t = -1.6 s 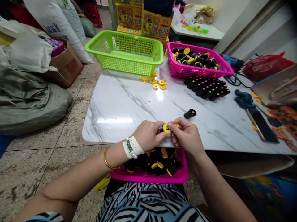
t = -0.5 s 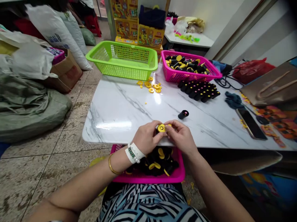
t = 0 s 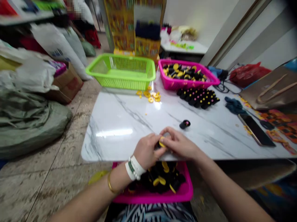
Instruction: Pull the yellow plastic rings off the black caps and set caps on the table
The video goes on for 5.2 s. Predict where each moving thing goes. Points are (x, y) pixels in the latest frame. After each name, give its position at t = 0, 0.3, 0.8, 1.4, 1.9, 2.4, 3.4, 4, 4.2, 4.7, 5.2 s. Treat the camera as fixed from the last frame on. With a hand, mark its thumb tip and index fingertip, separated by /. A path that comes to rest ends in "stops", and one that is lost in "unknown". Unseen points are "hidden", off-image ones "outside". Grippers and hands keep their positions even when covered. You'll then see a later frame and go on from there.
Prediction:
black cylindrical cap: (159, 145) (163, 171) hidden hidden hidden hidden hidden hidden hidden hidden hidden
yellow plastic ring with tab: (162, 143) (169, 168) hidden hidden hidden hidden hidden hidden hidden hidden hidden
black cylindrical cap: (185, 125) (185, 125) (185, 125) (185, 125) (186, 130) (168, 142) (171, 142) (170, 143) (169, 149) hidden hidden
yellow plastic ring with tab: hidden hidden hidden (191, 136) (197, 133) (174, 141) (174, 140) (173, 141) (173, 146) hidden hidden
left hand: (165, 148)/(165, 143) (162, 176)/(167, 167) (156, 102)/(150, 99) (194, 143)/(199, 139) (185, 134)/(186, 128) (171, 146)/(170, 141) (174, 137)/(171, 143) (175, 147)/(173, 146) (173, 155)/(173, 152) (187, 131)/(180, 119) (186, 98)/(179, 90)
right hand: (160, 140)/(160, 138) (165, 174)/(164, 164) (190, 157)/(186, 153) (197, 136)/(193, 132) (201, 130)/(198, 131) (177, 137)/(179, 141) (176, 137)/(179, 140) (171, 139)/(175, 139) (172, 153)/(177, 149) (200, 123)/(201, 123) (196, 108)/(201, 102)

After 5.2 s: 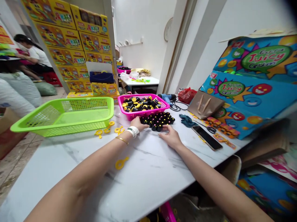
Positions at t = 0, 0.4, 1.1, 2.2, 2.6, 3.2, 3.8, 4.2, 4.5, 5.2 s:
black cylindrical cap: hidden hidden hidden hidden hidden (156, 162) (153, 164) (154, 174) (143, 194) outside
small bunch of black caps: (155, 125) (155, 125) (155, 125) (156, 127) (157, 129) (148, 154) (146, 152) (146, 156) (144, 158) (144, 158)
left hand: (149, 126)/(142, 119) (151, 128)/(144, 121) (154, 132)/(150, 116) (155, 135)/(156, 120) (155, 136)/(156, 121) (149, 167)/(148, 142) (151, 172)/(144, 138) (151, 178)/(147, 141) (120, 192)/(121, 175) outside/(83, 220)
right hand: (159, 133)/(162, 127) (156, 133)/(160, 127) (155, 132)/(160, 126) (154, 133)/(159, 124) (155, 135)/(158, 124) (150, 170)/(150, 143) (154, 170)/(154, 167) (154, 181)/(156, 175) (141, 200)/(144, 193) (106, 221)/(108, 203)

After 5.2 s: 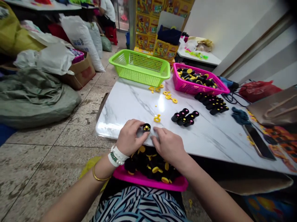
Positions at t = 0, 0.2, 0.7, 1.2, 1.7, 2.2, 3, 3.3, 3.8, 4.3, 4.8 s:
yellow plastic ring with tab: (157, 120) (157, 120) (158, 142) (167, 144) (161, 137) (163, 135) (160, 136) (160, 134) (158, 135) (156, 134) (162, 157)
black cylindrical cap: (146, 128) (146, 128) (146, 131) (156, 135) (154, 137) (155, 137) (156, 137) (157, 139) (156, 137) (155, 137) (162, 161)
left hand: (146, 132)/(145, 126) (147, 132)/(146, 125) (147, 135)/(147, 128) (157, 138)/(157, 130) (159, 139)/(159, 131) (159, 140)/(158, 134) (164, 141)/(164, 133) (162, 139)/(159, 134) (159, 137)/(159, 126) (159, 141)/(160, 139) (172, 175)/(162, 157)
right hand: (154, 135)/(154, 129) (156, 129)/(155, 124) (155, 150)/(153, 138) (170, 147)/(167, 145) (162, 133)/(161, 133) (161, 131)/(163, 132) (162, 131)/(165, 132) (169, 129)/(166, 126) (157, 133)/(157, 130) (155, 132)/(156, 132) (166, 158)/(165, 155)

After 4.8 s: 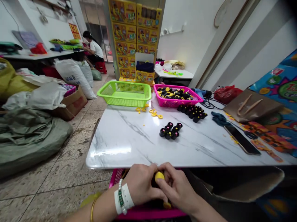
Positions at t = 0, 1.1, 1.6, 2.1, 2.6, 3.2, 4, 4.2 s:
black cylindrical cap: (163, 132) (163, 132) (163, 131) (152, 149) (151, 151) (152, 150) (148, 149) (150, 155)
yellow plastic ring with tab: hidden (169, 143) (172, 147) (157, 151) (153, 148) (154, 149) (151, 145) (153, 151)
left hand: (166, 196)/(156, 177) (170, 141)/(167, 144) (164, 136)/(162, 128) (152, 153)/(153, 147) (153, 154)/(153, 151) (153, 146)/(153, 151) (155, 151)/(153, 145) (158, 153)/(153, 149)
right hand: (158, 178)/(157, 174) (169, 148)/(171, 142) (174, 147)/(172, 148) (158, 149)/(156, 146) (152, 146)/(153, 146) (152, 145)/(156, 147) (151, 149)/(151, 145) (184, 144)/(179, 141)

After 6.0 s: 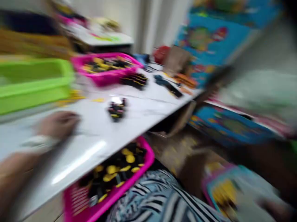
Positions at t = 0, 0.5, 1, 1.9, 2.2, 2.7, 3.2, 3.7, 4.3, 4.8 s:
black cylindrical cap: (115, 117) (115, 117) (115, 117) (106, 135) (105, 135) (95, 145) (92, 148) (95, 147) (98, 147) (92, 148)
yellow plastic ring with tab: (98, 101) (98, 101) (98, 101) (98, 101) (97, 101) (87, 117) (89, 134) (89, 147) stops

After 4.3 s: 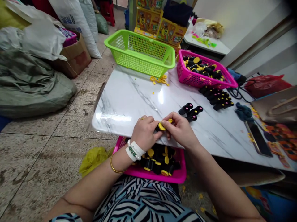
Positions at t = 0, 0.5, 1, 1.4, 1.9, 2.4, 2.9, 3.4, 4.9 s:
black cylindrical cap: (158, 128) (158, 127) (163, 130) (161, 130) hidden hidden hidden hidden hidden
yellow plastic ring with tab: (162, 126) (162, 125) (164, 126) (164, 127) (168, 140) hidden hidden hidden hidden
large bunch of black caps: (217, 97) (217, 97) (217, 97) (217, 97) (217, 97) (217, 97) (217, 97) (221, 93) (223, 93)
left hand: (162, 130)/(160, 127) (166, 129)/(164, 128) (166, 123)/(168, 132) (165, 133)/(167, 132) (163, 144)/(168, 134) unknown
right hand: (161, 122)/(165, 123) (163, 121)/(165, 122) (167, 119)/(165, 121) (171, 121)/(168, 121) (164, 142)/(162, 134) (239, 134)/(232, 128) (252, 84)/(239, 89) (240, 84)/(228, 89) (235, 96)/(228, 97)

